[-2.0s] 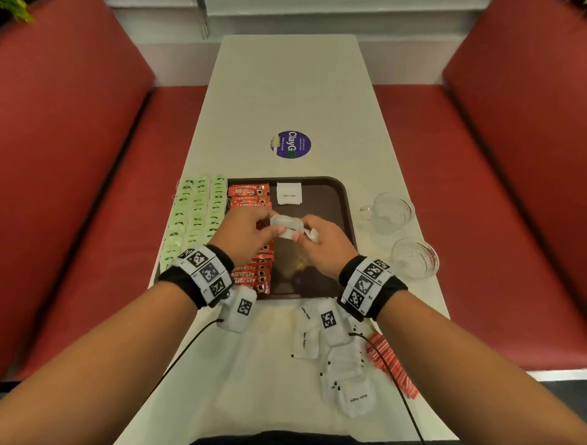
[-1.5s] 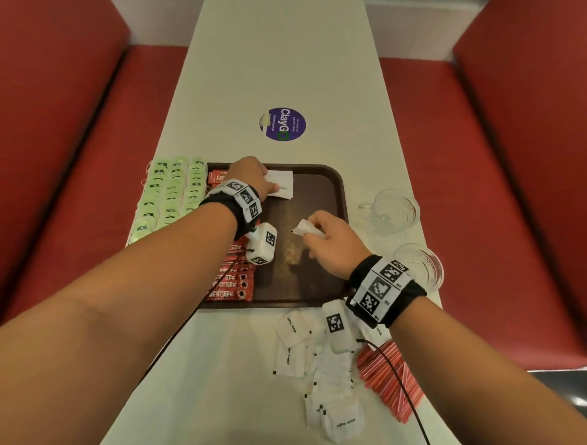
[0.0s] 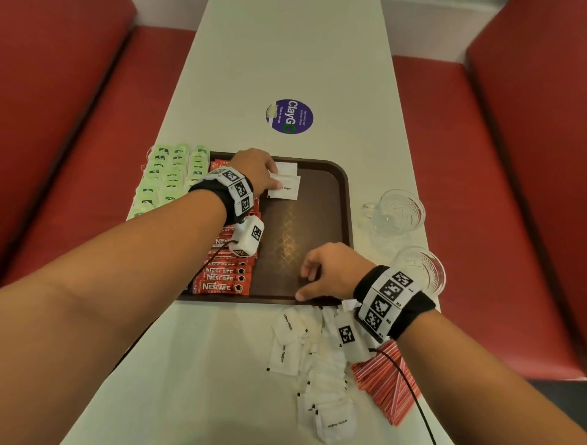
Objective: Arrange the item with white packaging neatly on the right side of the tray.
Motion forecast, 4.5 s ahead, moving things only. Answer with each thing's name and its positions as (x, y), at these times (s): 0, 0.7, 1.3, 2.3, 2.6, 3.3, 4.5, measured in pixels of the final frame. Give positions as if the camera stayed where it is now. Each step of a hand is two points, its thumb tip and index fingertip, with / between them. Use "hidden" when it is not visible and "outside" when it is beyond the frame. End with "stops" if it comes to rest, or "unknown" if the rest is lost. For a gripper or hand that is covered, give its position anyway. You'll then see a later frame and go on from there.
white sugar packet: hidden hidden hidden (256, 302) (259, 290) (275, 209) (286, 197)
white sugar packet: (290, 325) (290, 325) (290, 325) (289, 321) (290, 295) (313, 239) (303, 231)
left hand: (281, 185)/(274, 173) (297, 178)/(282, 168) (301, 269)/(301, 270) (260, 307)/(268, 295) (253, 288)/(247, 288) (265, 210)/(264, 208) (306, 186)/(298, 188)
right hand: (295, 296)/(303, 280) (307, 304)/(309, 299) (300, 322)/(307, 310) (292, 332)/(305, 323) (296, 298)/(305, 309) (303, 240)/(306, 229) (310, 227)/(314, 210)

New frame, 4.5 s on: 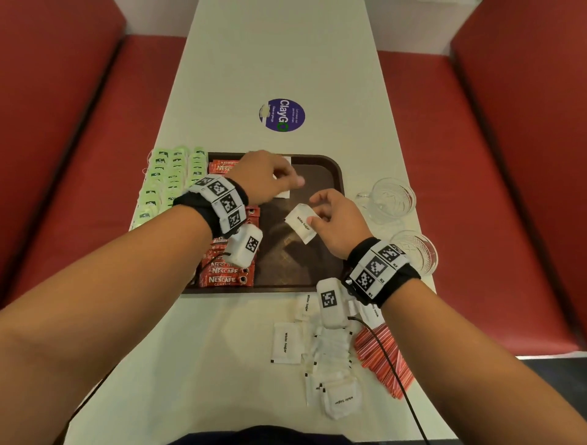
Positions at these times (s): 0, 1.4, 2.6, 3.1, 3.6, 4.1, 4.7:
white sugar packet: (301, 222) (275, 196) (275, 196) (275, 196) (275, 196) (275, 196) hidden
white sugar packet: (287, 342) (287, 342) (238, 302) (239, 297) (250, 267) (278, 238) (277, 201)
white sugar packet: hidden hidden hidden hidden (298, 278) (305, 237) (317, 234)
left hand: (302, 179)/(294, 181) (306, 318)/(299, 305) (243, 309)/(241, 300) (245, 296)/(241, 293) (244, 259)/(250, 259) (267, 228)/(269, 228) (269, 190)/(265, 192)
right hand: (308, 218)/(310, 201) (312, 316)/(320, 302) (309, 312)/(289, 302) (302, 317)/(298, 316) (301, 280)/(289, 275) (284, 231)/(283, 238) (319, 225)/(318, 225)

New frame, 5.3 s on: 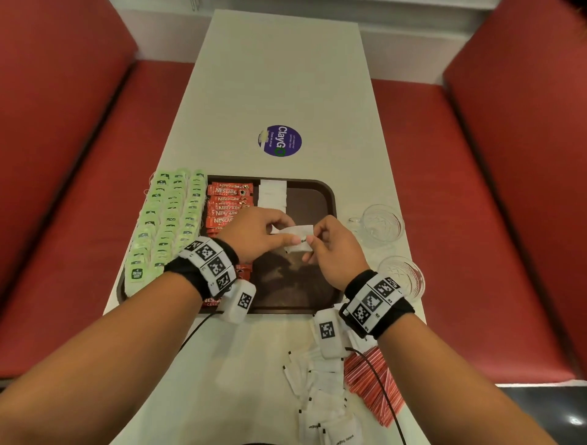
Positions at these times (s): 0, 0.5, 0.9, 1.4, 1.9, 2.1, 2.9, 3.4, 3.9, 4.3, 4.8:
white sugar packet: (297, 238) (268, 226) (273, 231) (271, 232) (271, 232) (271, 232) (271, 232) hidden hidden hidden hidden
white sugar packet: hidden hidden hidden hidden hidden hidden hidden (239, 259) (268, 242) (274, 239) hidden
white sugar packet: hidden hidden hidden hidden hidden hidden (253, 289) (271, 267) (319, 256) (315, 262) (306, 238)
left hand: (298, 237)/(295, 231) (264, 227)/(255, 217) (272, 231)/(260, 215) (345, 304)/(333, 290) (341, 317)/(326, 310) (333, 319)/(324, 319) (235, 288)/(240, 258) (228, 256)/(224, 255) (262, 233)/(256, 225) (265, 232)/(252, 233) (303, 232)/(299, 232)
right hand: (310, 236)/(313, 236) (310, 256)/(313, 257) (327, 303)/(333, 300) (349, 329)/(365, 314) (358, 333)/(370, 316) (354, 332)/(361, 321) (231, 290)/(233, 292) (243, 265)/(242, 261) (318, 256)/(316, 259) (313, 247)/(313, 252) (318, 235)/(318, 236)

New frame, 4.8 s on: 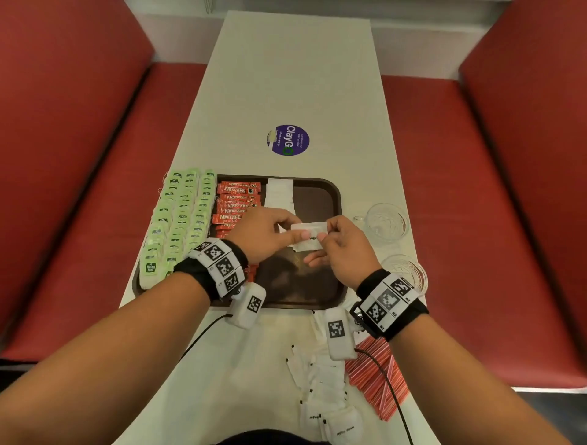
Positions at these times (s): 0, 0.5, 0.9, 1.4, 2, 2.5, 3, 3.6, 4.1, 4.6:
white sugar packet: (309, 236) (281, 246) (285, 245) (282, 246) (282, 246) (282, 246) (282, 246) hidden hidden hidden
white sugar packet: hidden hidden hidden hidden (359, 316) (352, 321) (315, 309) (305, 271) (277, 258) (277, 256)
white sugar packet: hidden hidden hidden hidden (385, 323) (387, 322) (340, 317) (321, 285) (317, 250) (302, 238)
left hand: (306, 230)/(303, 229) (275, 244)/(270, 234) (279, 242)/(267, 228) (344, 329)/(335, 305) (363, 320)/(355, 300) (352, 327)/(346, 320) (326, 318)/(321, 311) (297, 277)/(303, 271) (271, 252)/(266, 241) (262, 231)/(260, 237)
right hand: (321, 233)/(320, 234) (327, 279)/(329, 277) (347, 320)/(348, 303) (348, 331)/(360, 318) (387, 331)/(381, 312) (387, 328)/(382, 320) (319, 319)/(328, 328) (309, 277)/(304, 266) (315, 255)/(308, 244) (298, 246)/(300, 235)

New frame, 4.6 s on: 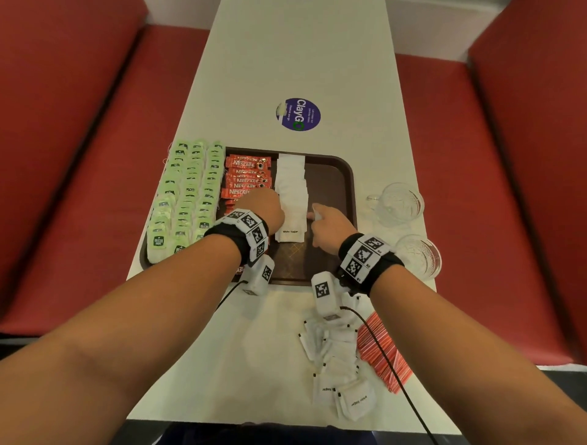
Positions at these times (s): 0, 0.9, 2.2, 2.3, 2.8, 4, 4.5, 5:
white sugar packet: (316, 216) (314, 212) (292, 246) stops
white sugar packet: hidden hidden hidden hidden hidden (345, 299) (372, 307) (386, 297)
left hand: (274, 208)/(272, 214) (269, 216)/(268, 219) (287, 243)/(274, 227) (286, 242)/(270, 226) (282, 233)/(267, 229) (340, 304)/(329, 304) (347, 350)/(341, 333) (346, 336)/(344, 321)
right hand: (313, 223)/(314, 213) (311, 219)/(311, 215) (315, 238)/(309, 235) (315, 235)/(310, 234) (311, 236)/(307, 242) (349, 313)/(346, 288) (378, 308)/(384, 315) (399, 301)/(391, 301)

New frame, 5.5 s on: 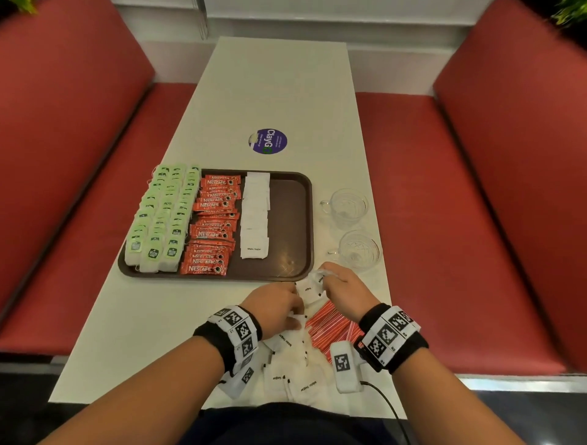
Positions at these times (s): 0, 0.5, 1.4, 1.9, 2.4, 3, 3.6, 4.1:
white sugar packet: (297, 319) (283, 268) (256, 255) hidden hidden hidden hidden hidden
white sugar packet: (324, 273) (311, 261) (292, 260) (258, 251) (253, 264) stops
white sugar packet: hidden hidden hidden hidden (312, 287) (323, 282) (335, 276) (352, 283)
left hand: (303, 322)/(302, 309) (284, 266)/(282, 261) (250, 251)/(240, 243) (251, 253)/(248, 243) (249, 264)/(239, 255) (290, 284)/(287, 278) (313, 296)/(312, 282) (320, 293)/(320, 288)
right hand: (322, 282)/(324, 287) (288, 280)/(299, 265) (293, 258)/(288, 266) (278, 258)/(283, 253) (308, 293)/(316, 274) (308, 295)/(316, 288) (336, 280)/(347, 283) (358, 285)/(361, 284)

